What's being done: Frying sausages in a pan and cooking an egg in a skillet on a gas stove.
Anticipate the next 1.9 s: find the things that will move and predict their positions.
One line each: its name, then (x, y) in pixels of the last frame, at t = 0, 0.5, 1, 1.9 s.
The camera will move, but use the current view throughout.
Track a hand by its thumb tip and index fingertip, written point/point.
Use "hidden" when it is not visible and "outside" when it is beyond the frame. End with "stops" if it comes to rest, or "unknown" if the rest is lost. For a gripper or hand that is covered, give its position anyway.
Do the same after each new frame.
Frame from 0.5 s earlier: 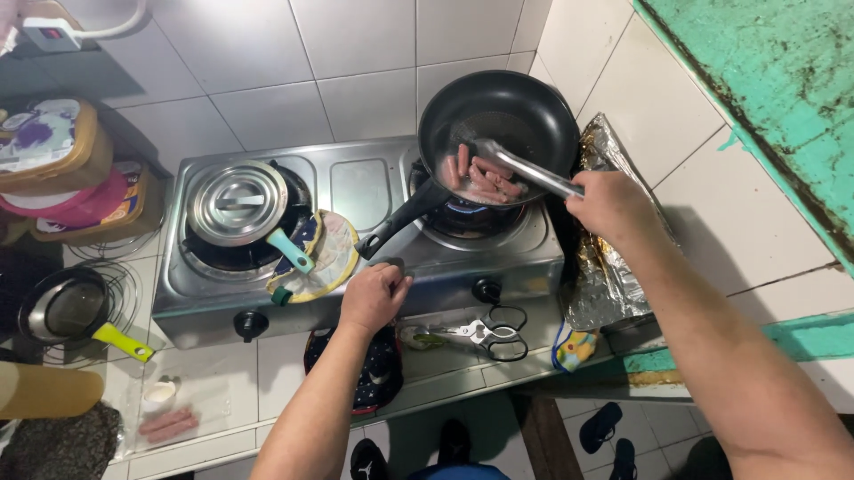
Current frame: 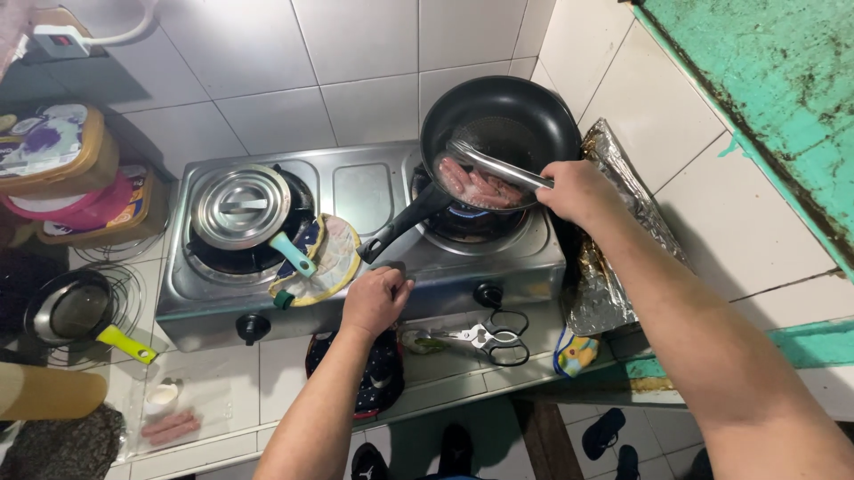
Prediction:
metal tongs: (502, 168) (509, 195) (541, 197) (538, 178)
pink sausage: (480, 184) (487, 179) stops
right hand: (544, 192)/(545, 179) (549, 219)/(548, 208) (598, 216)/(594, 207) (589, 205)/(589, 203)

